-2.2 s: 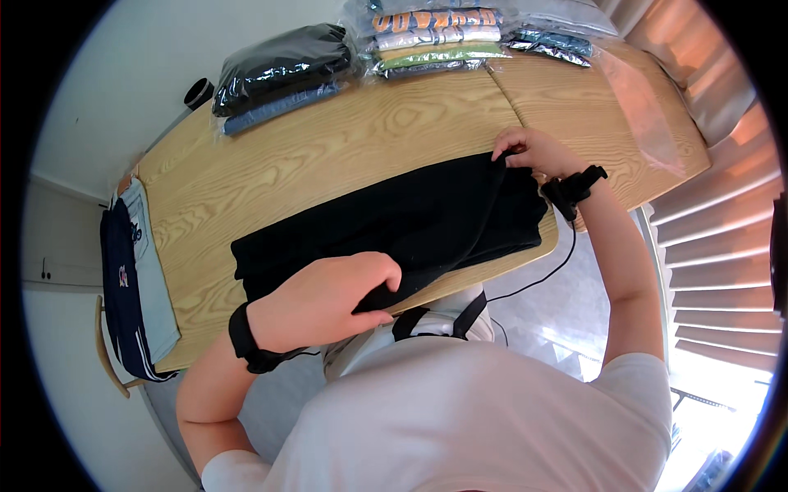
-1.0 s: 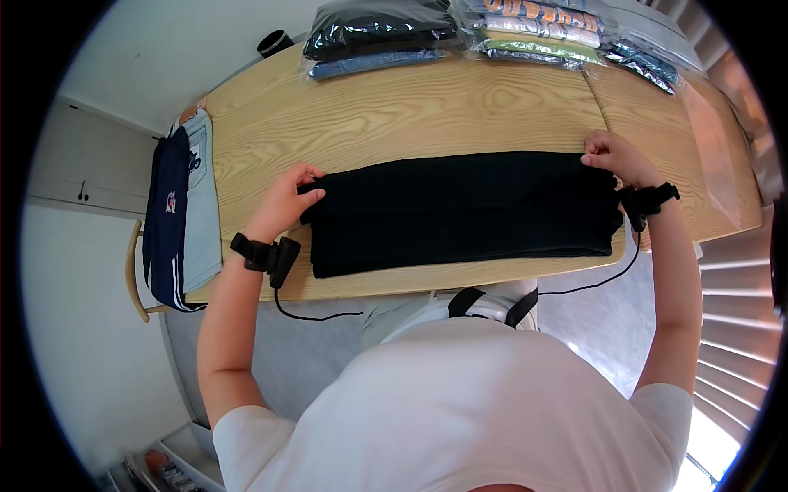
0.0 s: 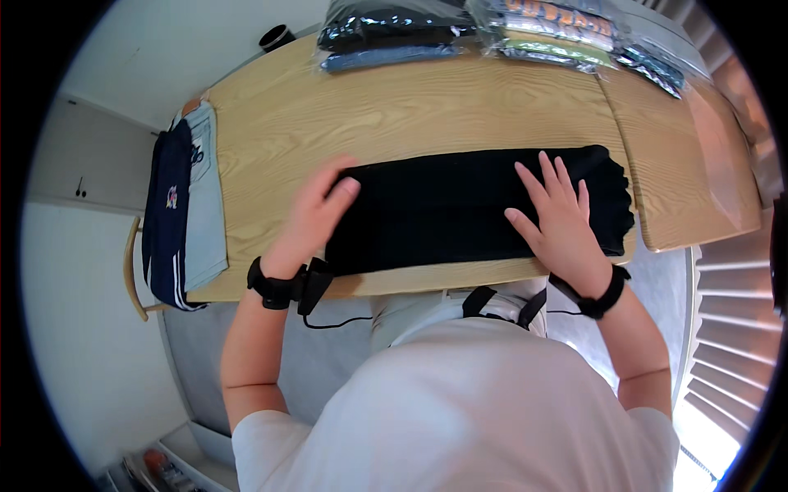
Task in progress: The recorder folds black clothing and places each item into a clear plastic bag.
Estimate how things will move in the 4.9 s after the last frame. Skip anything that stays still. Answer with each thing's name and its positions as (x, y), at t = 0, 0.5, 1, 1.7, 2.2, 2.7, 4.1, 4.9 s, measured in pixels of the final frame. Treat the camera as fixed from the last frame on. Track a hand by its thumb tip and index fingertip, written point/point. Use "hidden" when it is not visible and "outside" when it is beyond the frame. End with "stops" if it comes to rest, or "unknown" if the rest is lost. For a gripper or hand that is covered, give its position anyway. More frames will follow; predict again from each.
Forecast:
black trousers: (474, 209) (465, 209) (451, 211) (474, 188) (503, 202) (490, 188) (513, 194) (519, 198)
left hand: (351, 185)/(354, 162) (329, 195)/(330, 210) (304, 208)/(313, 199) (465, 99)/(450, 106) (532, 165)/(522, 163) (430, 249)/(442, 202) (470, 266)/(502, 216) (472, 267)/(503, 221)
right hand: (513, 212)/(521, 166) (474, 239)/(479, 194) (455, 242)/(458, 196) (418, 272)/(394, 233) (427, 271)/(412, 259) (436, 268)/(415, 246) (576, 212)/(582, 197) (548, 143)/(555, 135)

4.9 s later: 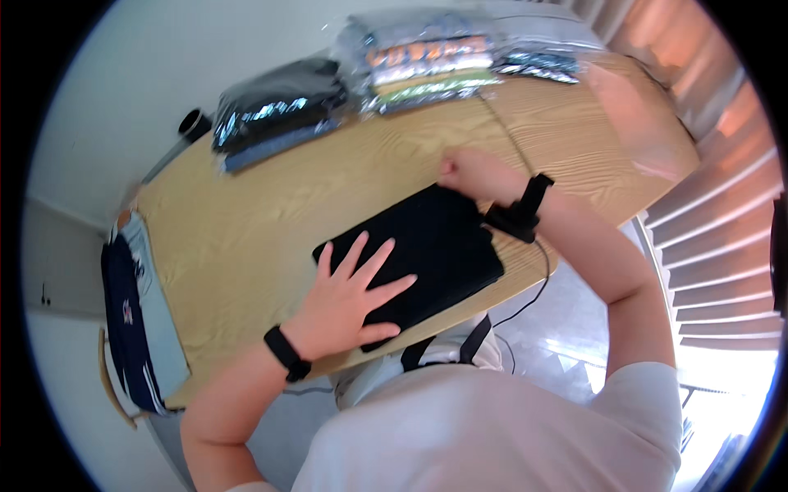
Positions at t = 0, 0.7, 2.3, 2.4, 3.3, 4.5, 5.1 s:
black trousers: (421, 252) (412, 253) (412, 253) (412, 253) (417, 254) (469, 251) (503, 275)
clear plastic bag: (630, 117) (630, 116) (337, 274) (336, 276) (241, 274) (287, 302) (287, 302)
left hand: (392, 332)/(408, 282) (382, 339)/(391, 290) (279, 389)/(291, 388) (297, 399)/(308, 397) (200, 338)/(178, 316) (438, 243)/(408, 230) (489, 284)/(467, 266)
right hand: (438, 188)/(444, 176) (614, 148)/(618, 147) (352, 333)/(359, 330) (353, 334)/(358, 330) (474, 260)/(497, 235) (528, 283)/(501, 297) (529, 296)/(553, 259)

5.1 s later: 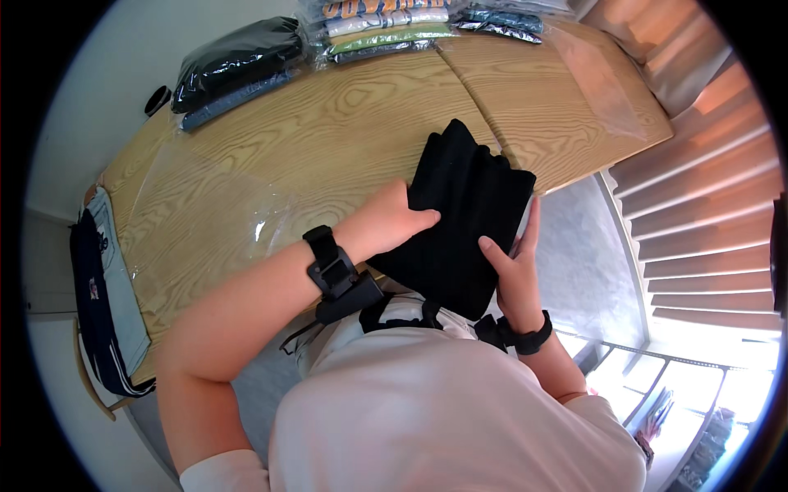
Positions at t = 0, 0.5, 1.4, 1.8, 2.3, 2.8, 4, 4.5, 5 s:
black trousers: (462, 221) (482, 175) (456, 163) (384, 169) (282, 227) (258, 252) (255, 219) (217, 211) (170, 229)
clear plastic bag: (215, 228) (215, 228) (175, 260) (180, 244) (169, 270) (160, 266) (194, 250) (193, 247) (169, 268)
left hand: (443, 222)/(421, 208) (451, 240)/(455, 178) (267, 355)/(249, 308) (259, 326)/(228, 292) (217, 310)/(189, 260) (232, 298)/(191, 247) (269, 320)/(268, 341) (277, 320)/(280, 332) (266, 354)/(264, 368)
right hand: (487, 236)/(514, 203) (490, 202)/(467, 198) (487, 167)/(468, 156) (414, 149)/(388, 157) (299, 245)/(318, 217) (284, 276)/(291, 238) (256, 187)/(266, 186) (226, 186)/(222, 193) (179, 230)/(176, 235)

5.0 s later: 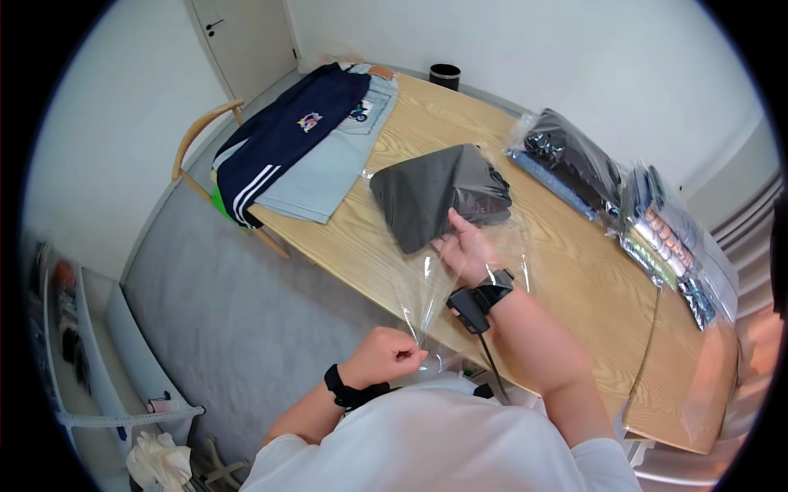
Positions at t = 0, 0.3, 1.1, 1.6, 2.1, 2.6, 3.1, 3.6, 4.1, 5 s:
black trousers: (437, 194) (439, 188) (446, 192) (526, 249) (572, 283) (572, 290) (572, 290) (552, 320) (545, 324) (543, 323)
clear plastic bag: (449, 234) (449, 233) (453, 244) (516, 300) (540, 328) (539, 328) (544, 318) (557, 317) (548, 322) (551, 317)
left hand: (423, 355)/(405, 359) (419, 356)/(405, 361) (406, 228)/(397, 249) (470, 276)/(464, 280) (490, 281)/(479, 299) (470, 294)/(514, 301) (494, 289)/(497, 300) (483, 280)/(474, 301) (480, 285)/(465, 308) (510, 359)/(545, 328)
right hand: (449, 208)/(436, 204) (440, 202)/(439, 200) (514, 220)/(514, 222) (586, 317)/(583, 319) (596, 391)/(601, 377) (574, 385)/(585, 357) (587, 382)/(579, 369) (600, 374)/(580, 387) (600, 381)/(587, 391) (538, 353)/(558, 322)

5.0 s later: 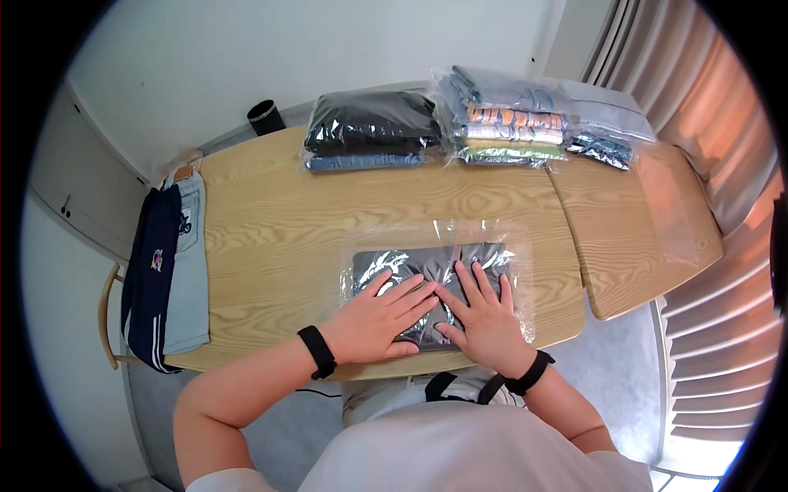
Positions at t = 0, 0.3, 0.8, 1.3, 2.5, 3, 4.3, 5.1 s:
black trousers: (433, 295) (433, 295) (433, 295) (433, 295) (419, 278) (417, 250) (424, 289) (424, 289)
clear plastic bag: (436, 285) (436, 285) (436, 285) (436, 285) (422, 276) (421, 250) (426, 296) (426, 296)
right hand: (442, 325)/(441, 285) (442, 326)/(439, 283) (441, 331)/(439, 290) (483, 324)/(479, 288) (496, 283)/(503, 245) (495, 279)/(500, 257) (465, 319)/(446, 285) (453, 345)/(428, 317)

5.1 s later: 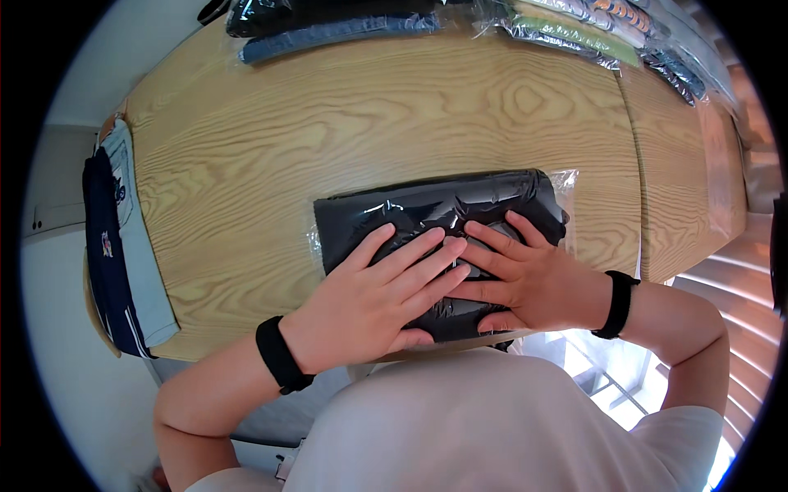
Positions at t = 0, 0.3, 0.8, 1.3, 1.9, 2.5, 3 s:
black trousers: (441, 252) (441, 252) (441, 252) (450, 250) (465, 209) (433, 204) outside
clear plastic bag: (443, 255) (443, 255) (443, 255) (449, 258) (471, 207) (440, 203) outside
left hand: (422, 344)/(458, 270) (422, 342)/(458, 268) (348, 262)/(336, 181) (336, 281)/(313, 255) (368, 267)/(349, 223) (312, 275)/(323, 250) (263, 306)/(284, 283)
right hand: (481, 328)/(448, 286) (481, 325)/(449, 283) (566, 252)/(544, 205) (559, 260)/(564, 261) (594, 214)/(567, 205) (512, 197)/(476, 197) outside

